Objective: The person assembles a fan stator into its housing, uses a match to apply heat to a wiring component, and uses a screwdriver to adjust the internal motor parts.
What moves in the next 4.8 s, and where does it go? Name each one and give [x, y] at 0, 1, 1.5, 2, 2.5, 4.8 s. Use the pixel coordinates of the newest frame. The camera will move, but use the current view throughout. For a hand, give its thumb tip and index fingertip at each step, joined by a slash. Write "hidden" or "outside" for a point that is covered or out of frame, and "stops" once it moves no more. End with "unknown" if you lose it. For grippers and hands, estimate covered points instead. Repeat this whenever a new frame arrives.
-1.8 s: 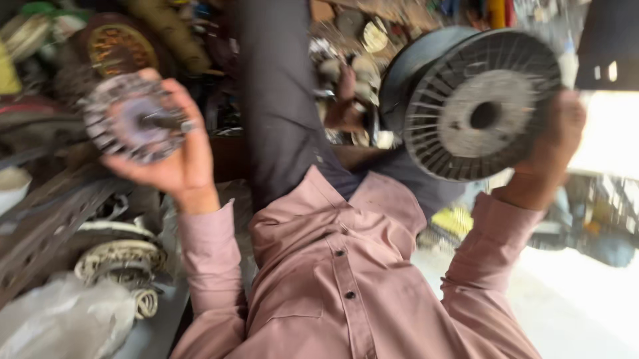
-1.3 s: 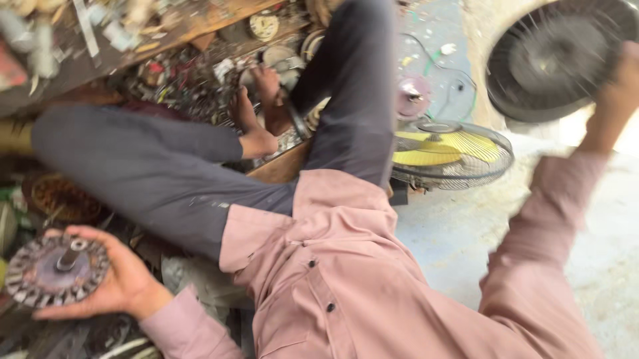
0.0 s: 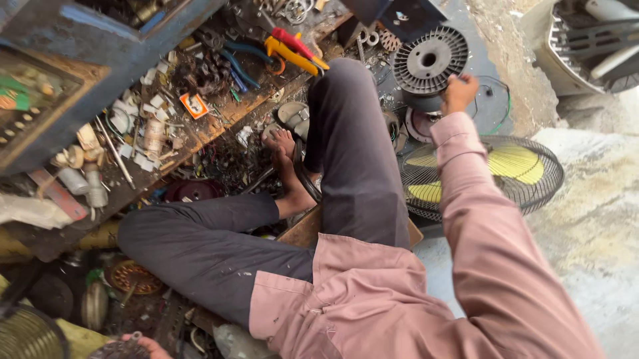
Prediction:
round slotted fan stator with shaft: [118, 352] outside outside outside outside hidden
left hand: outside/[82, 353] outside outside outside outside unknown
right hand: [453, 59]/[469, 56] outside [244, 304]/[231, 303] [179, 173]/[183, 172] [160, 225]/[184, 239] [349, 257]/[327, 234]

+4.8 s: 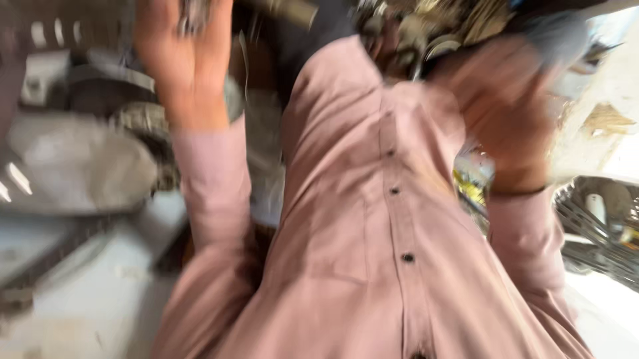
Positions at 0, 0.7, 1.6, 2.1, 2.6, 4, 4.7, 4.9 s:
round slotted fan stator with shaft: hidden outside outside outside outside [187, 3] outside outside
right hand: [452, 98]/[456, 67] [424, 52]/[405, 59] outside outside [327, 65]/[307, 31] [518, 96]/[507, 101] unknown

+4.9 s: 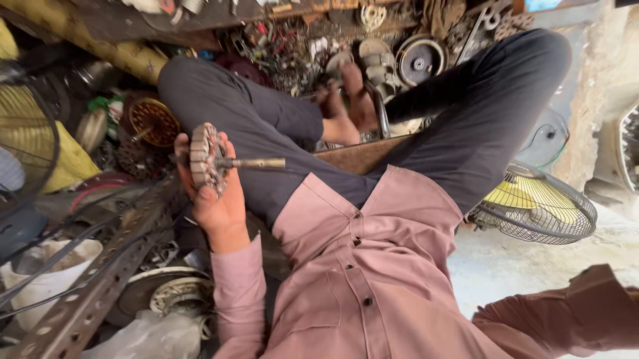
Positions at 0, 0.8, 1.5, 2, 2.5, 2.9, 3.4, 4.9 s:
round slotted fan stator with shaft: [208, 162] [167, 201] [302, 153] [357, 181] [356, 177] [358, 181] hidden [370, 157]
grey ribbed plastic spool: hidden [370, 115] [373, 134] stops
left hand: [208, 191]/[182, 138] [172, 244]/[131, 177] [271, 184]/[304, 122] [309, 204]/[282, 130] [176, 212]/[198, 142] [110, 167]/[109, 88] [105, 157]/[97, 118] [362, 172]/[361, 165]

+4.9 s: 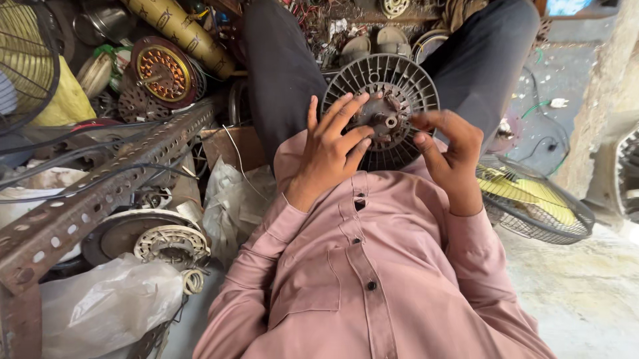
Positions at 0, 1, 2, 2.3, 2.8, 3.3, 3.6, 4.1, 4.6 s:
left hand: [369, 139]/[368, 132] [367, 130]/[367, 127] [372, 135]/[372, 129] [366, 128]/[363, 126] [369, 149]/[358, 107] [366, 142]/[366, 138] stops
right hand: [412, 130]/[416, 117] [403, 143]/[404, 137] [410, 141]/[411, 135] [393, 124]/[399, 103] [383, 128]/[384, 111] [416, 124]/[417, 113] [402, 135]/[399, 125] [391, 133]/[389, 122] [418, 122]/[413, 113]

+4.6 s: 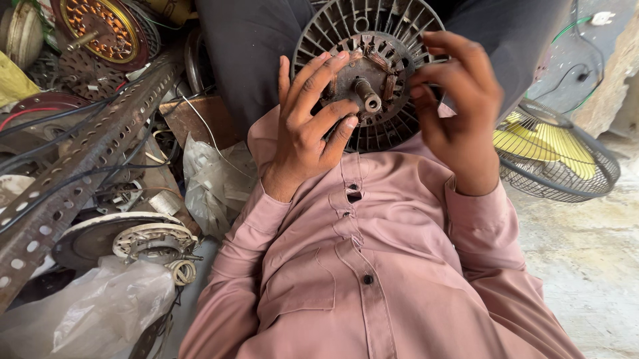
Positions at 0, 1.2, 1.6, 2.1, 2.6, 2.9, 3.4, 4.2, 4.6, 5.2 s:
left hand: [356, 114]/[353, 111] [364, 115]/[365, 116] [366, 116]/[359, 105] [364, 116]/[362, 112] [366, 115]/[366, 114] [367, 116]/[361, 118] [365, 110]/[361, 112] [344, 108]/[346, 106] [344, 106]/[345, 106] [344, 106]/[349, 101]
right hand: [424, 88]/[418, 77] [466, 80]/[468, 81] [463, 80]/[463, 79] [457, 78]/[457, 78] [453, 83]/[454, 83] [448, 99]/[455, 92] [480, 122]/[466, 94] [389, 97]/[381, 86] [374, 89]/[369, 72] [389, 79]/[396, 78]

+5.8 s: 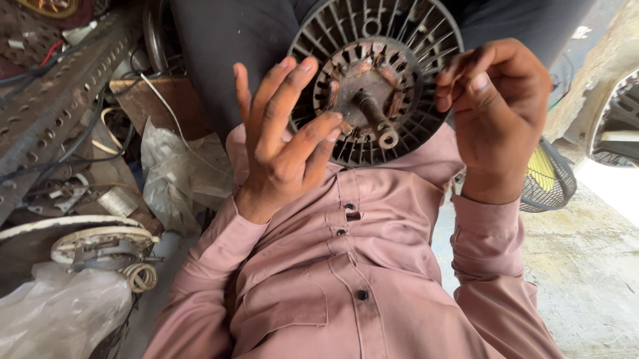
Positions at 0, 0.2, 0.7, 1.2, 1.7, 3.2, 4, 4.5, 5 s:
round slotted fan stator with shaft: [359, 95] [363, 93] [366, 92] [366, 92] [364, 92] [366, 98] [367, 100] [329, 179] [153, 266]
left hand: [337, 126]/[337, 122] [330, 125]/[327, 118] [307, 125]/[296, 96] [333, 135]/[326, 114] [349, 138]/[351, 131] [345, 96]/[338, 39] [360, 170]/[342, 100] [342, 253]/[314, 260] outside
right hand: [477, 71]/[471, 78] [498, 59]/[492, 64] outside outside outside [411, 96]/[425, 69] [540, 71]/[574, 41] [513, 78]/[518, 58] [412, 105]/[422, 90]

